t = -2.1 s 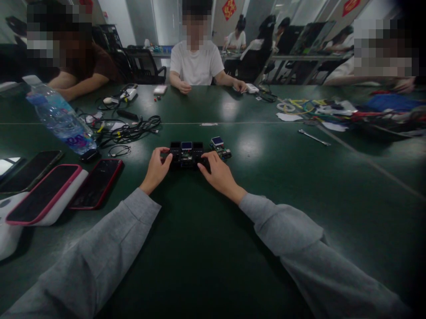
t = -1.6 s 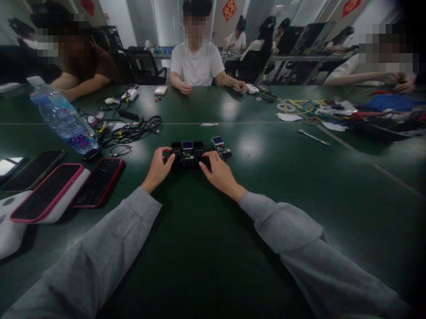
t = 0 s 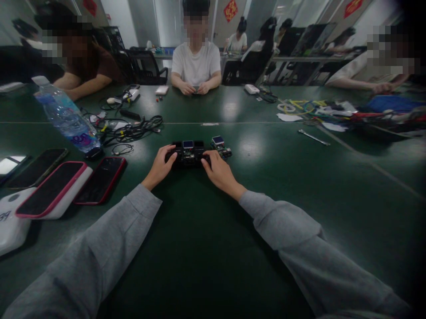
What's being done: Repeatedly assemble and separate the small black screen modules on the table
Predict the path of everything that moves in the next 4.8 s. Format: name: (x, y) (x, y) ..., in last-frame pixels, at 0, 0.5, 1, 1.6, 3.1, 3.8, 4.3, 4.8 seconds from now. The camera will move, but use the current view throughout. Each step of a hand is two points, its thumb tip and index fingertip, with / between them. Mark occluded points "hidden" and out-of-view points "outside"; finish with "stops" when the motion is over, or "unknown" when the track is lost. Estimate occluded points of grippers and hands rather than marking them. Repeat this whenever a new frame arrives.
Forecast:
bare circuit board with screen: (221, 147) (221, 147) (221, 147) (221, 148) (212, 152) stops
right hand: (203, 160)/(203, 155) (207, 158)/(205, 154) (215, 156)/(209, 152) (224, 149)/(224, 143) (214, 154)/(215, 149) stops

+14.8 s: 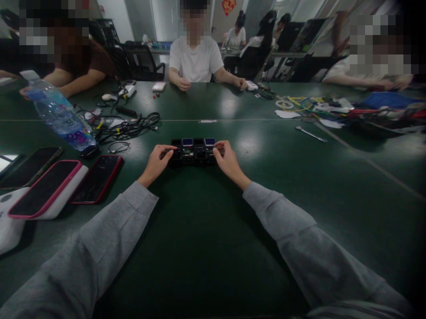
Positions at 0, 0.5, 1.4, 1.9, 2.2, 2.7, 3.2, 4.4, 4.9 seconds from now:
black cased screen module: (200, 151) (200, 151) (200, 151) (200, 151) (200, 151) (200, 151) (200, 151) (206, 158) (317, 198)
bare circuit board with screen: (211, 151) (211, 150) (213, 149) (214, 148) (213, 149) (381, 223) hidden outside outside
right hand: (214, 149)/(216, 146) (209, 151)/(215, 146) (210, 152)/(216, 140) (213, 151)/(216, 140) (213, 156)/(214, 141) (350, 227)/(359, 200) unknown

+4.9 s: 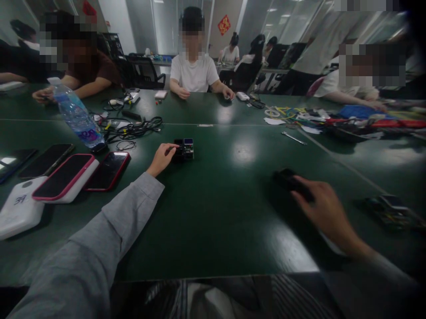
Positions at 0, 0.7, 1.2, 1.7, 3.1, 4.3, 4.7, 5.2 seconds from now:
black cased screen module: (178, 150) (178, 150) (178, 150) (181, 150) (191, 152) (196, 153) (198, 153) (201, 153)
bare circuit board with screen: (188, 149) (188, 149) (188, 149) (190, 150) (201, 148) (206, 149) (207, 149) (210, 149)
black cased screen module: (293, 184) (264, 180) (246, 177) (186, 169) (186, 169) (185, 159) (185, 156) (182, 151)
left hand: (174, 149)/(178, 148) (175, 149)/(178, 148) (175, 149)/(178, 148) (177, 150)/(179, 148) (183, 157)/(185, 151) (175, 161)/(171, 150) (184, 170)/(189, 160) (183, 171)/(186, 157)

